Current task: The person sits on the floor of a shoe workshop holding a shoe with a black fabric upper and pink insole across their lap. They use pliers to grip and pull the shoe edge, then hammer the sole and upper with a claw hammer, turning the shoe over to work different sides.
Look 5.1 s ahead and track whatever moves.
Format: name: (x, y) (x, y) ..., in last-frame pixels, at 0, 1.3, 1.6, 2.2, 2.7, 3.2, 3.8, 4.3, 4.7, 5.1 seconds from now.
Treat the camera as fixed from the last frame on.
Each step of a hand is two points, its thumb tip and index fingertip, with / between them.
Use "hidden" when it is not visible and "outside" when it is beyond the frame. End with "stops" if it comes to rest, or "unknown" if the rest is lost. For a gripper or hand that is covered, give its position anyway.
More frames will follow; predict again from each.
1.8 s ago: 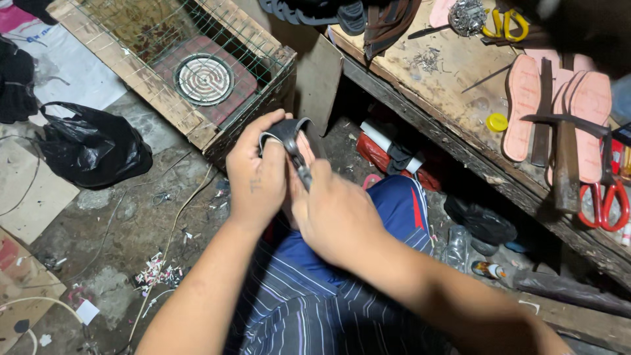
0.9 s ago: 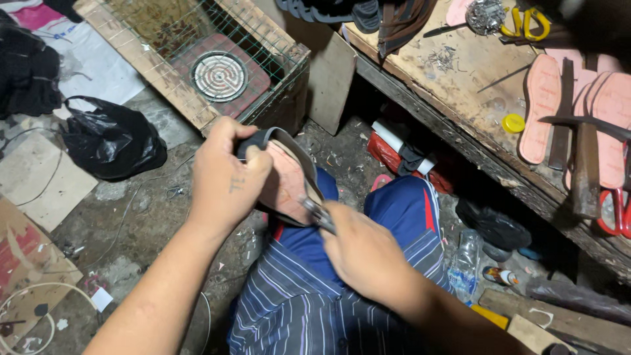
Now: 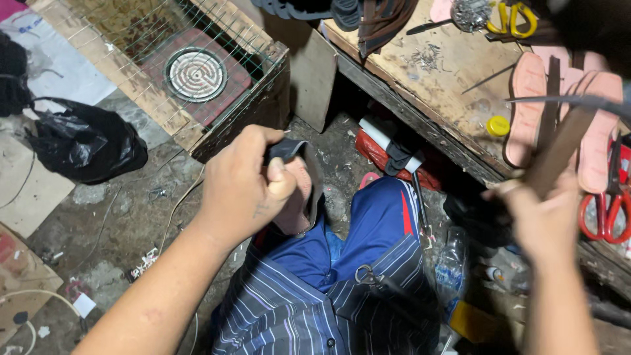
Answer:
black shoe with pink insole on a last: (296, 187) (327, 247) (330, 254) (336, 272) (358, 225) (351, 237) (355, 243) (380, 219) stops
metal pliers with grey handles: (392, 292) (392, 292) (392, 292) (392, 292) (403, 339) (472, 316) (431, 279) (419, 250) (411, 249) (406, 249)
wooden-handled claw hammer: (562, 143) (513, 269) (483, 274) (578, 180) (594, 186) stops
left hand: (278, 163)/(276, 139) (364, 225)/(367, 221) (366, 233)/(368, 230) (353, 268)/(364, 237) (373, 238)/(381, 202) (384, 253)/(397, 213) (386, 263)/(404, 223) (389, 234)/(383, 203) (374, 230)/(389, 202) (382, 223)/(387, 204)
right hand: (512, 191)/(525, 181) (445, 281)/(451, 276) (430, 288)/(431, 288) (564, 207)/(598, 194) (384, 336)/(391, 308) (428, 309)/(420, 276) (411, 286)/(419, 259) (396, 247)/(411, 234) (394, 258)/(404, 247) (392, 258)/(404, 243)

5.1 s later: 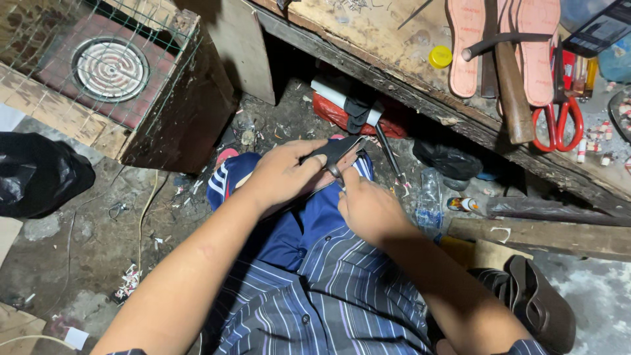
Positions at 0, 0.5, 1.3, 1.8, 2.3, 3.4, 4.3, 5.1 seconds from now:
black shoe with pink insole on a last: (320, 163) (291, 173) (316, 176) (322, 194) (271, 182) (277, 178) (285, 172) (218, 208)
metal pliers with grey handles: (338, 177) (352, 191) (409, 195) (363, 235) (278, 201) (277, 213) (266, 210) (287, 207)
left hand: (322, 163)/(326, 144) (330, 173)/(326, 140) (317, 195)/(312, 163) (326, 218)/(322, 182) (239, 202)/(232, 185) (247, 219)/(251, 182) (246, 218)/(245, 170) (224, 217)/(211, 178)
right hand: (342, 197)/(351, 181) (351, 208)/(355, 186) (382, 206)/(384, 170) (347, 244)/(340, 233) (275, 212)/(284, 193) (283, 229)/(290, 215) (271, 218)/(278, 210) (251, 233)/(268, 202)

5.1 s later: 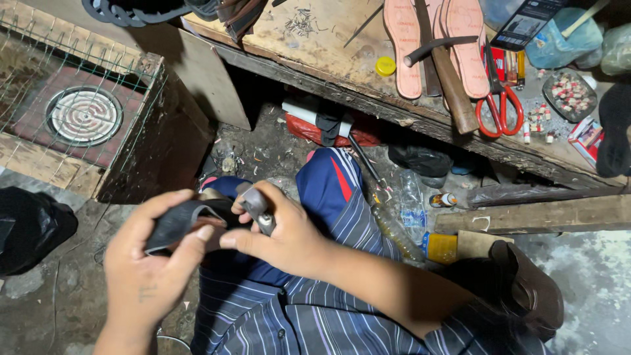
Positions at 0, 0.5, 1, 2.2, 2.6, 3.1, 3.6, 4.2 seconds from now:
black shoe with pink insole on a last: (195, 223) (192, 208) (220, 228) (184, 211) (172, 196) (181, 185) (274, 192) (281, 192)
metal pliers with grey handles: (261, 214) (267, 226) (283, 255) (247, 233) (228, 214) (266, 208) (361, 176) (342, 200)
left hand: (202, 231)/(185, 196) (211, 218)/(202, 181) (236, 248)/(235, 212) (197, 218)/(190, 187) (185, 196)/(162, 168) (196, 188)/(143, 153) (313, 187)/(308, 161) (312, 183)/(311, 154)
right hand: (230, 243)/(243, 212) (261, 253)/(244, 220) (291, 268)/(261, 262) (238, 232)/(215, 243) (210, 230)/(212, 226) (257, 224)/(257, 208) (340, 189)/(350, 166) (340, 215)/(341, 199)

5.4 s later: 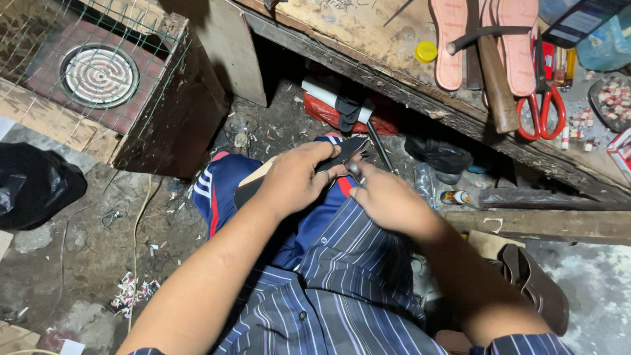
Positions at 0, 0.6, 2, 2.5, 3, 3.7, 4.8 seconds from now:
black shoe with pink insole on a last: (301, 173) (303, 174) (301, 180) (302, 188) (302, 182) (304, 190) (314, 179)
metal pliers with grey handles: (357, 176) (350, 182) (353, 189) (366, 191) (354, 188) (362, 197) (382, 165)
left hand: (337, 171)/(333, 153) (333, 180)/(333, 155) (345, 173)/(345, 153) (345, 185)/(341, 159) (347, 172)/(344, 159) (349, 186)/(350, 165) (347, 171)/(355, 162)
right hand: (354, 189)/(357, 168) (349, 194)/(356, 176) (349, 214)/(362, 197) (363, 203)/(369, 182) (355, 211)/(366, 195) (369, 220)/(375, 208) (362, 175)/(370, 159)

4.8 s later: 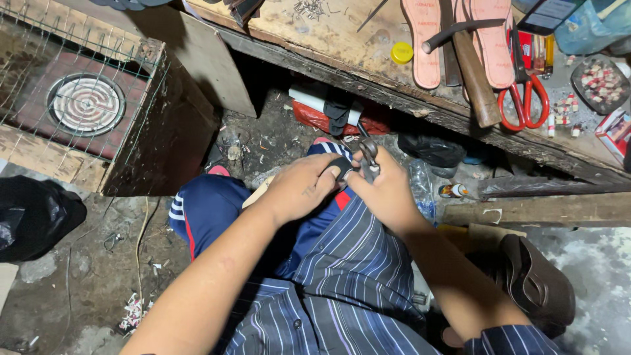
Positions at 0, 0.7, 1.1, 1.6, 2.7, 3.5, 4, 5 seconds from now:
black shoe with pink insole on a last: (301, 184) (295, 202) (288, 203) (289, 196) (291, 197) (293, 197) (293, 197) (300, 193)
metal pliers with grey handles: (369, 165) (364, 193) (365, 199) (355, 194) (361, 193) (365, 191) (357, 192) (358, 193)
left hand: (333, 174)/(341, 164) (345, 189)/(351, 158) (349, 193)/(354, 162) (341, 180)/(339, 164) (343, 181)/(337, 166) (346, 183)/(340, 167) (345, 182)/(342, 170) (340, 178)/(337, 169)
right hand: (350, 176)/(357, 159) (379, 205)/(380, 192) (381, 212)/(383, 207) (363, 208)/(366, 196) (360, 207)/(359, 189) (368, 207)/(363, 188) (369, 210)/(370, 204) (357, 210)/(356, 196)

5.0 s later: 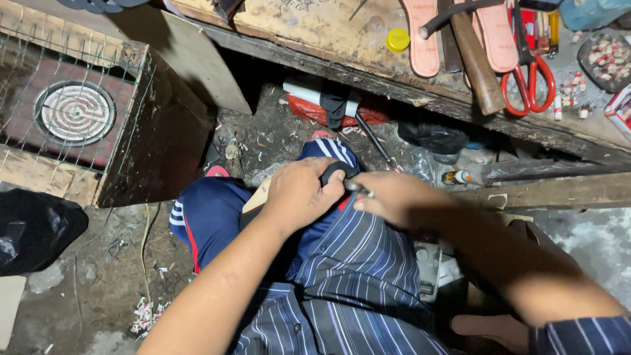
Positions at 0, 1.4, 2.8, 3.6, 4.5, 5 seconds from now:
black shoe with pink insole on a last: (298, 193) (304, 192) (281, 212) (283, 214) (278, 212) (283, 208)
metal pliers with grey handles: (359, 188) (358, 210) (362, 256) stops
wooden-handled claw hammer: (475, 53) (475, 53) (364, 137) (306, 183) (432, 45) (427, 65)
left hand: (338, 176)/(335, 166) (334, 184)/(338, 171) (266, 156)/(278, 150) (237, 129)/(284, 144) (272, 164)/(281, 147) (275, 162)/(282, 149)
right hand: (358, 208)/(356, 193) (338, 229)/(360, 234) (362, 176)/(372, 164) (311, 211)/(322, 193) (438, 80)/(463, 56) (527, 18)/(545, 6)

